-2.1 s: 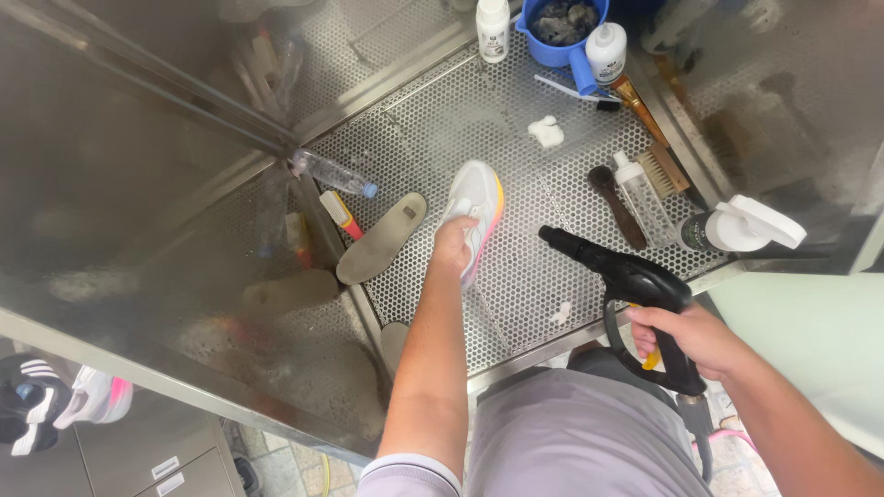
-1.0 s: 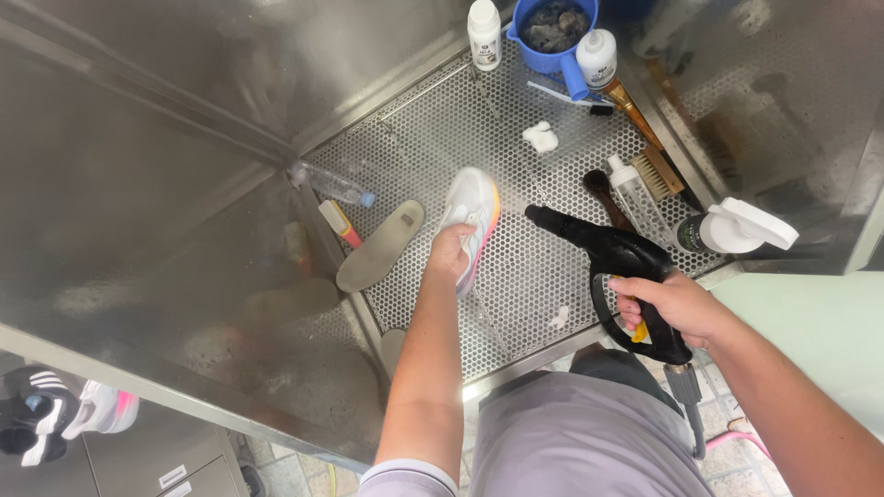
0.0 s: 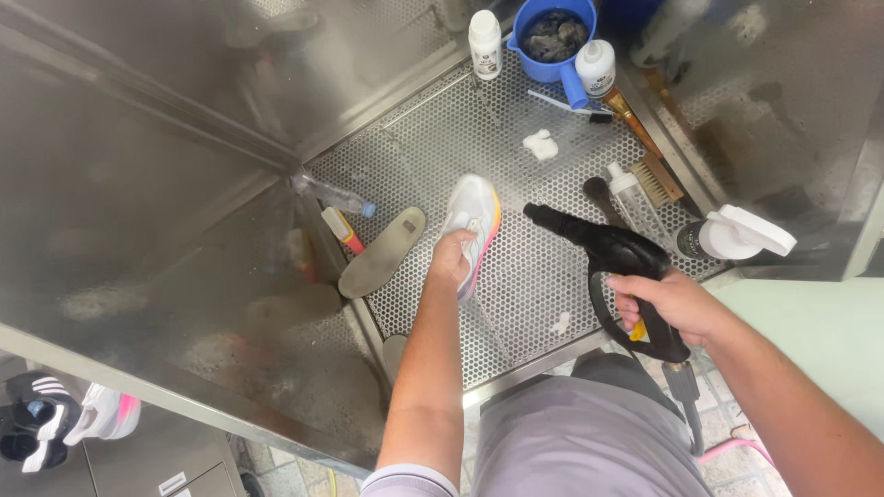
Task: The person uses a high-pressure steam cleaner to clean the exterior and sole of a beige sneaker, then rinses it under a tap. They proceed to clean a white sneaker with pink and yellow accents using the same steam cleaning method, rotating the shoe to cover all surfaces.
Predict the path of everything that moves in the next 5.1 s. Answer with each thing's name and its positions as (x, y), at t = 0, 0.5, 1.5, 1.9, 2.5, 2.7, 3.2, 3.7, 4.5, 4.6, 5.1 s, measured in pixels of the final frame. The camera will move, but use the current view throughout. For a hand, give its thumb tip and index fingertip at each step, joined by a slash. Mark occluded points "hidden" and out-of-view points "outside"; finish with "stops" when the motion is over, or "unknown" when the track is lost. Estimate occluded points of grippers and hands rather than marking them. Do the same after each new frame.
white sneaker with pink and yellow sole: (470, 229) (472, 230) (495, 224) (496, 224) (497, 226) (493, 225) (493, 225) (493, 225) (472, 215) (472, 219) (475, 227)
black steam spray gun: (623, 253) (634, 266) (661, 327) (647, 317) (642, 320) (637, 322) (639, 327) (654, 323) (658, 327) (657, 327) (636, 317)
left hand: (473, 235)/(475, 217) (475, 241)/(481, 219) (485, 188)/(483, 197) (484, 189)/(480, 195) (487, 172)/(473, 193) (480, 169)/(470, 192) (478, 167)/(465, 191) (481, 171)/(472, 194) (468, 231)/(470, 225) (469, 234)/(472, 228) (475, 244)/(479, 239)
right hand: (610, 280)/(630, 300) (623, 295)/(627, 310) (652, 361)/(678, 378) (636, 351)/(657, 367) (634, 359)/(650, 369) (628, 361)/(645, 368) (630, 364)/(647, 370) (646, 359)/(665, 374) (649, 365)/(666, 367) (649, 365)/(673, 371) (631, 357)/(655, 361)

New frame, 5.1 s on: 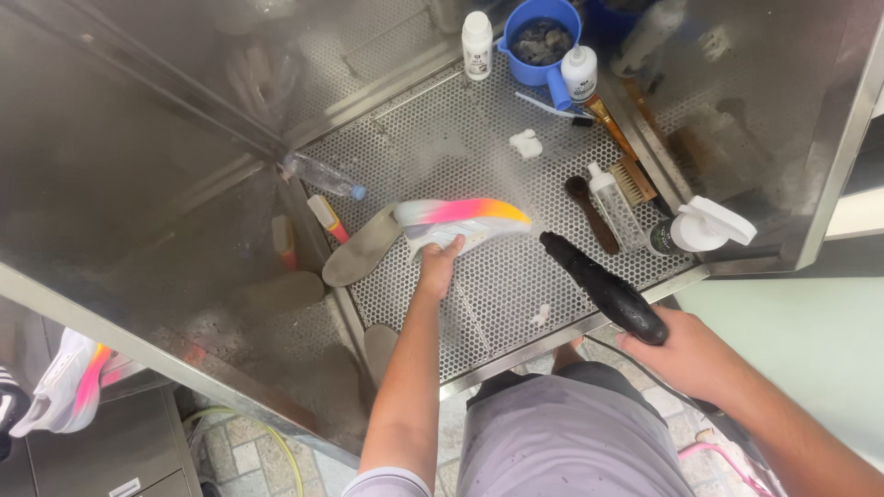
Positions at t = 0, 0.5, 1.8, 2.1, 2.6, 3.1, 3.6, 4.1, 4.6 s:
white sneaker with pink and yellow sole: (460, 222) (459, 221) (487, 226) (481, 230) (456, 200) (454, 204) (453, 205) (454, 206) (469, 217)
black steam spray gun: (619, 300) (592, 304) (647, 318) (640, 313) (644, 311) (617, 280) (618, 274) (617, 255) (619, 282)
left hand: (461, 239)/(464, 235) (459, 239)/(463, 239) (475, 225)/(466, 217) (461, 238)/(449, 211) (441, 209)/(427, 192) (442, 206)/(427, 193) (443, 209)/(430, 194) (442, 210)/(431, 198) (448, 221)/(447, 202)
right hand: (615, 337)/(638, 341) (591, 344)/(606, 339) (639, 354)/(640, 352) (630, 352)/(634, 348) (632, 346)/(648, 358) (606, 316)/(622, 327) (605, 308)/(616, 318) (604, 291)/(613, 295) (608, 314)/(610, 313)

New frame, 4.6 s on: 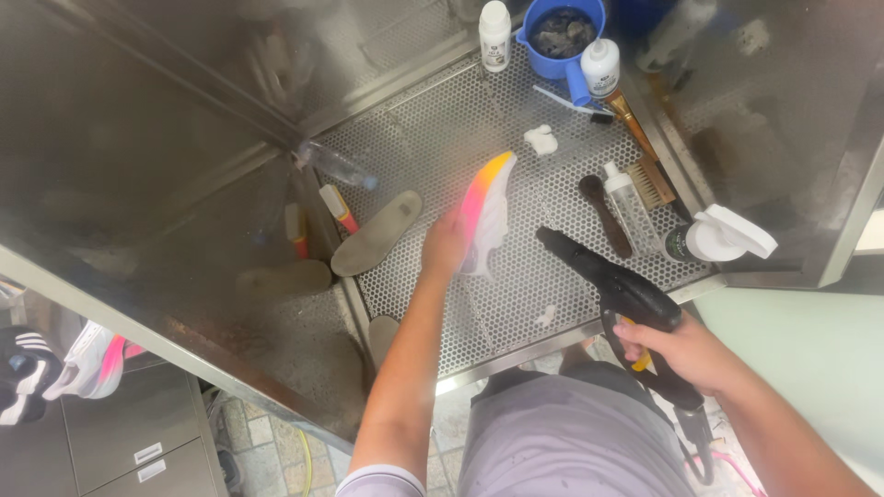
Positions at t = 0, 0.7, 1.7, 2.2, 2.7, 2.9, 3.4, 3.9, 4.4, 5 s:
white sneaker with pink and yellow sole: (485, 214) (487, 207) (479, 242) (484, 251) (487, 272) stops
black steam spray gun: (634, 295) (638, 287) (609, 312) (563, 298) (558, 273) (549, 271) (563, 276) (559, 276) (569, 269) (559, 268)
left hand: (463, 217)/(463, 198) (473, 212)/(463, 189) (485, 258)/(452, 239) (491, 247)/(487, 234) (525, 284)/(512, 238) (521, 282)/(513, 243) (526, 292)/(515, 251) (526, 288)/(515, 248) (531, 287)/(515, 244) (509, 292)/(491, 234)
right hand: (620, 328)/(622, 327) (623, 322)/(630, 327) (604, 350)/(611, 352) (573, 339)/(588, 338) (562, 300)/(571, 303) (553, 297)/(564, 298) (570, 300)/(580, 301) (568, 302)/(585, 306) (577, 298)/(586, 296) (570, 297)/(578, 295)

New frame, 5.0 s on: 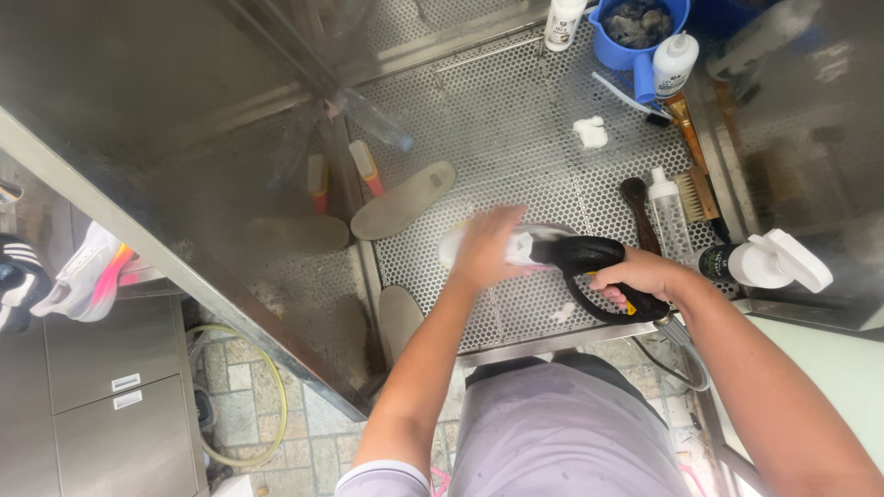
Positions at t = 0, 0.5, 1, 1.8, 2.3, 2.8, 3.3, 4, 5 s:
white sneaker with pink and yellow sole: (507, 247) (502, 248) (502, 248) (502, 247) (502, 247) (504, 246) (504, 244) (499, 248) (477, 226)
black steam spray gun: (587, 255) (575, 258) (570, 256) (595, 257) (601, 254) (596, 260) (593, 262) (579, 252) (639, 264)
left hand: (531, 272)/(524, 210) (505, 275)/(493, 220) (506, 273)/(494, 221) (502, 272)/(493, 220) (545, 272)/(538, 224) (545, 263)/(540, 226) (547, 265)/(541, 232) (546, 267)/(534, 225) (479, 240)/(493, 199)
right hand: (593, 287)/(602, 285) (579, 286)/(589, 286) (573, 284)/(582, 284) (597, 289)/(606, 288) (605, 284)/(617, 287) (602, 291)/(618, 299) (596, 293)/(613, 303) (582, 283)/(592, 284) (629, 305)/(634, 297)

